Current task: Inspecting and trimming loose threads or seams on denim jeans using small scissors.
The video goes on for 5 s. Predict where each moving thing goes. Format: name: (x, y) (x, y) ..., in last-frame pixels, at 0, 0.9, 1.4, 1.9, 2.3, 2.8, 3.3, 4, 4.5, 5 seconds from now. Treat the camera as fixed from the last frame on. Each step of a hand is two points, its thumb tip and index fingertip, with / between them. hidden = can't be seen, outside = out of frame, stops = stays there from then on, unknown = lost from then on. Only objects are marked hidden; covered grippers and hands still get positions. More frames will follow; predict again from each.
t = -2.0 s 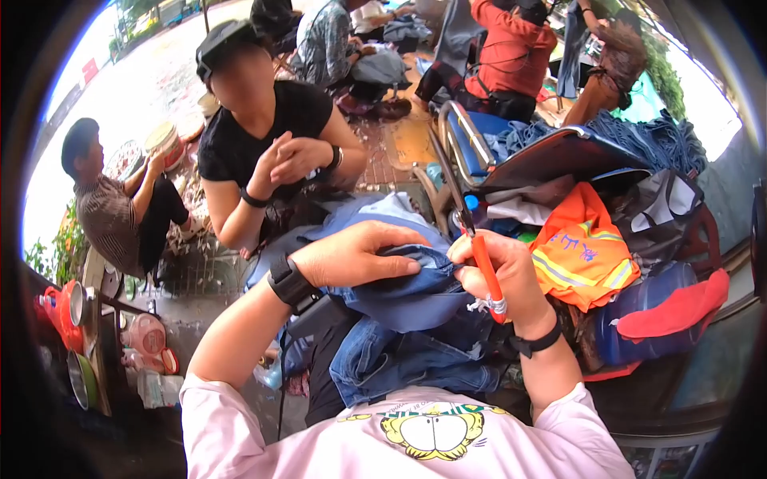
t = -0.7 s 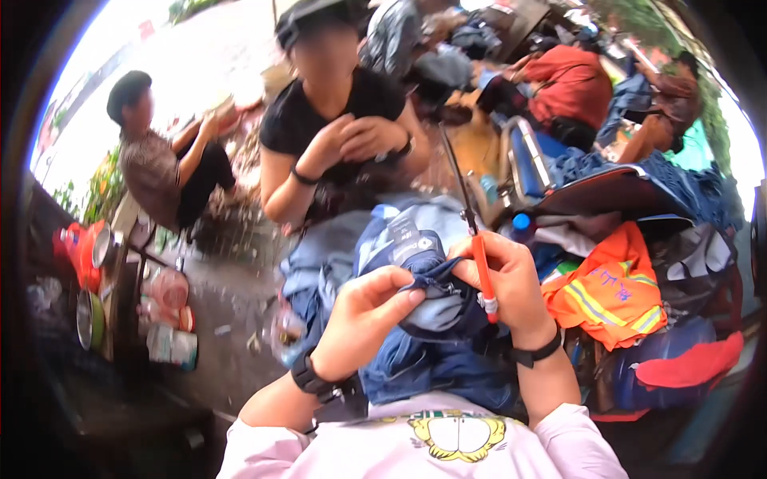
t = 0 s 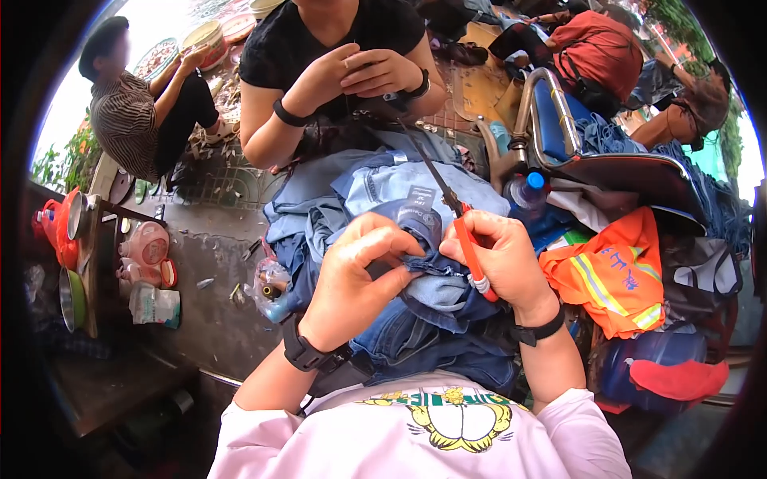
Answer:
red-handled scissors: (457, 210) (485, 239) (493, 246) (533, 261) (535, 313) (536, 302) (532, 299) (528, 298) (534, 294) (535, 292)
inside-out jeans with dark waistband: (413, 222) (430, 211) (421, 208) (432, 219) (429, 209) stops
left hand: (403, 273)/(417, 250) (444, 277)/(457, 261) (453, 283)/(469, 263) (436, 280)/(450, 264) (430, 283)/(450, 265) (427, 280)/(450, 257) (435, 275)/(449, 252) (439, 274)/(449, 254) stops
right hand: (442, 250)/(445, 243) (480, 286)/(489, 264) (483, 284)/(495, 273) (500, 314)/(517, 291) (535, 347)/(555, 322) (549, 333)/(565, 308) (540, 338)/(557, 314) (529, 340)/(550, 317) (540, 333)/(552, 310) (545, 331)/(560, 311)

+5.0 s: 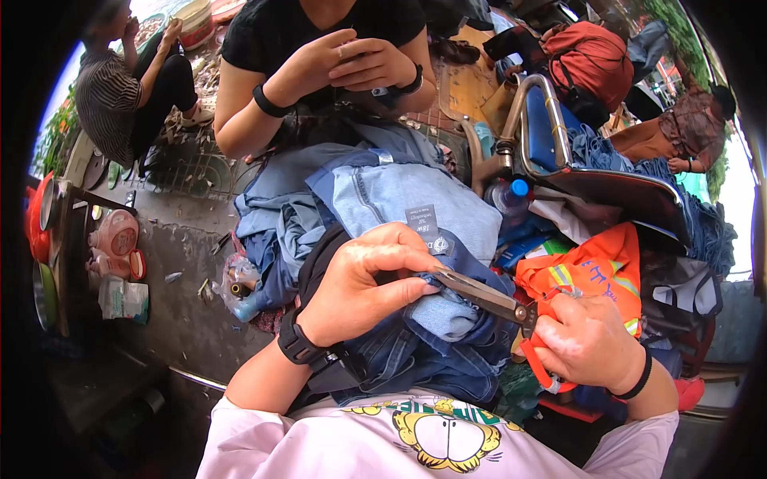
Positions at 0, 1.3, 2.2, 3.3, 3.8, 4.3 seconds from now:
red-handled scissors: (523, 314) (505, 233) (508, 249) (531, 319) stops
inside-out jeans with dark waistband: (413, 218) (426, 213) (428, 220) (440, 227) (440, 225) (434, 225)
left hand: (427, 292)/(436, 274) (436, 294)/(477, 275) (458, 296)/(465, 277) (462, 288)/(464, 272) (461, 288)/(461, 271) (460, 291)/(458, 274)
right hand: (530, 354)/(547, 335) (484, 277)/(484, 269) (488, 294)/(499, 278) (527, 367)/(551, 347) (526, 362)/(551, 342) (526, 363)/(551, 348)

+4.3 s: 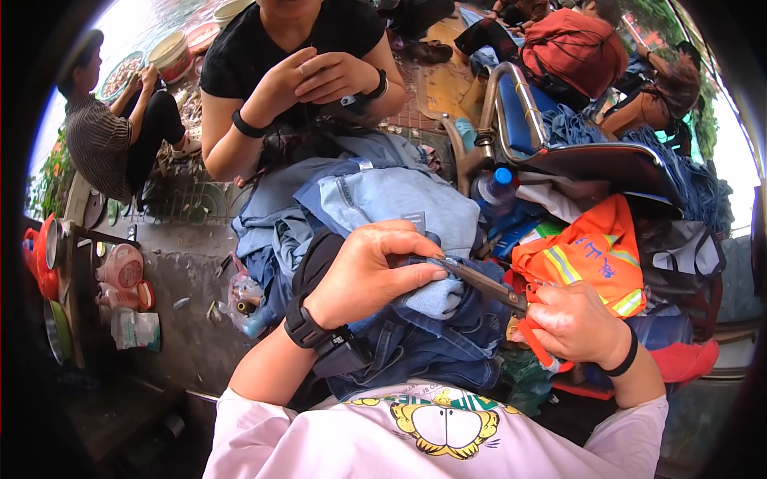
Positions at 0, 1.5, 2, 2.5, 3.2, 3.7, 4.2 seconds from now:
red-handled scissors: (515, 301) (471, 230) (436, 201) (446, 198) (427, 194) (459, 211) (449, 196)
inside-out jeans with dark waistband: (405, 218) (384, 200) (377, 202) (369, 207) (369, 201) (378, 197) (370, 189)
left hand: (438, 277)/(434, 261) (416, 272)/(426, 254) (406, 267)/(393, 229) (398, 267)/(399, 253) (399, 266)/(416, 243) (404, 256)/(422, 239) (406, 246)/(416, 230)
right hand: (518, 343)/(541, 325) (448, 254)/(449, 227) (413, 251)/(416, 219) (415, 232)/(416, 209) (413, 236)/(408, 217) (434, 256)/(438, 241) (434, 240)/(432, 233)

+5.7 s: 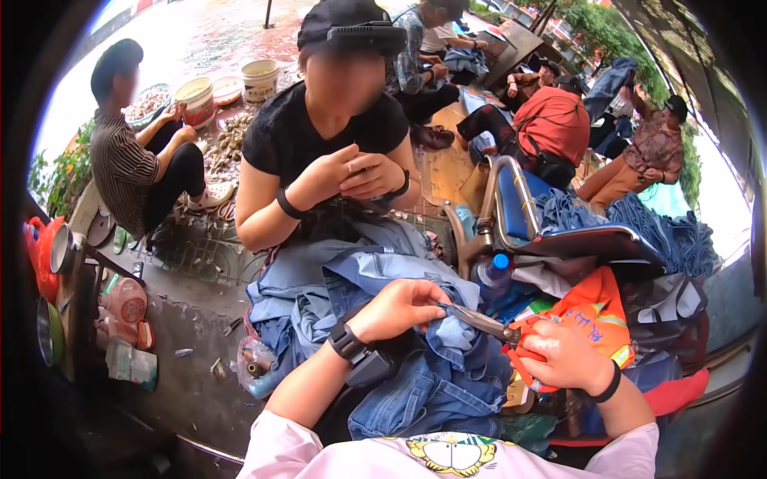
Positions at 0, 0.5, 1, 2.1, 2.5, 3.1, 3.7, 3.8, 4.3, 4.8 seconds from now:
left hand: (443, 313)/(447, 309) (438, 312)/(442, 308) (429, 307)/(434, 301) (441, 320)/(443, 310) (441, 321)/(444, 307) (444, 323)/(450, 300) stops

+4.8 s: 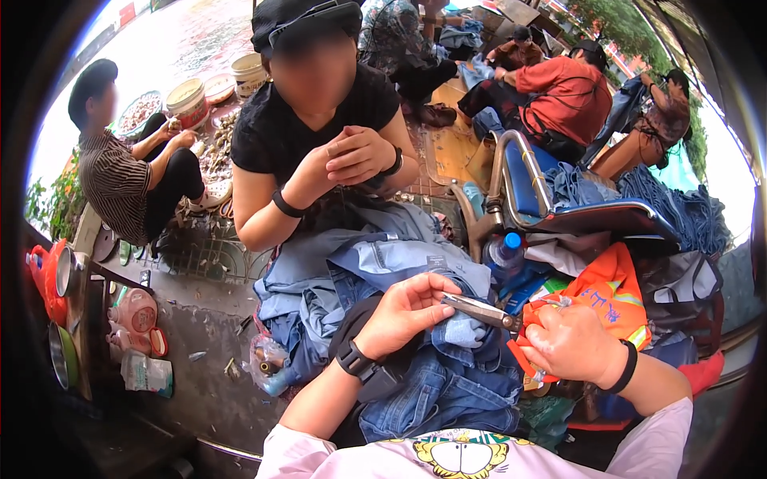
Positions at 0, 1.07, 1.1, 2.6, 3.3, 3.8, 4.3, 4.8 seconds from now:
red-handled scissors: (508, 320) (529, 302) (529, 302) (529, 296) (539, 289) (534, 297) (521, 308) (519, 310)
inside-out jeans with dark waistband: (413, 269) (419, 270) (419, 270) (457, 284) (464, 287) (464, 289) (468, 271) (465, 254)
left hand: (451, 310)/(456, 289) (452, 312)/(455, 292) (452, 313)/(455, 292) (461, 340)/(453, 327) (426, 295)/(440, 298) (435, 313)/(447, 322) (444, 304)/(441, 300) (473, 316)/(481, 302)
right hand: (523, 350)/(541, 337) (539, 334)/(552, 325) (540, 332)/(552, 323) (510, 297)/(508, 287) (521, 296)/(518, 287) (510, 313)/(511, 302) (496, 322)/(502, 311) (491, 325)/(495, 315)

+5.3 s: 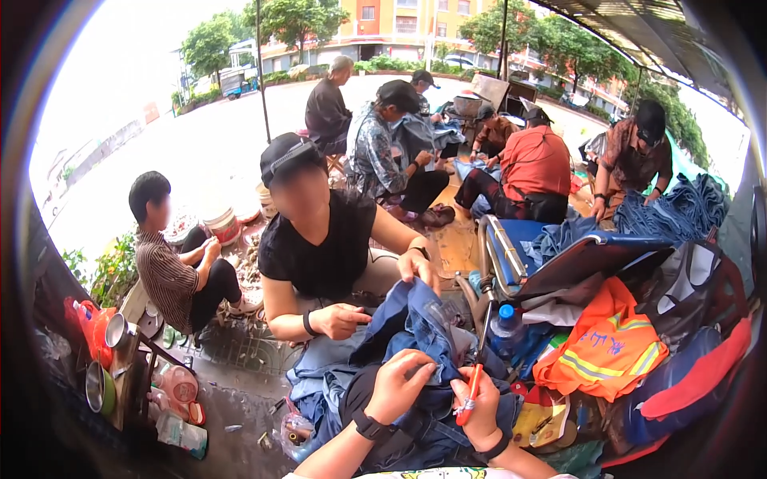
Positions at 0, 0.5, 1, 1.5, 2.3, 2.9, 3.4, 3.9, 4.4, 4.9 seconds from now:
red-handled scissors: (478, 365) (471, 362) (482, 395) (477, 420) (539, 411) (552, 476) (550, 452) (564, 441) (560, 447) (553, 441)
inside-out jeans with dark waistband: (413, 329) (416, 350) (401, 355) (410, 357) (420, 357) (413, 338) (397, 340) (419, 331) (390, 347) (394, 356)
left hand: (431, 369)/(431, 365) (419, 378)/(419, 365) (399, 392)/(397, 376) (406, 368)/(408, 363) (398, 360)/(393, 350) (363, 343)/(365, 332) (367, 353)/(370, 344) (385, 350)/(389, 340) (334, 365)/(349, 352) (355, 403)/(356, 397)
right hand: (452, 382)/(457, 373) (447, 379)/(451, 371) (488, 422)/(478, 431) (489, 446)/(474, 452) (528, 427)/(523, 430) outside (551, 450)/(551, 455) (561, 439)/(563, 440) (565, 437)/(569, 440) (550, 433)/(550, 438)

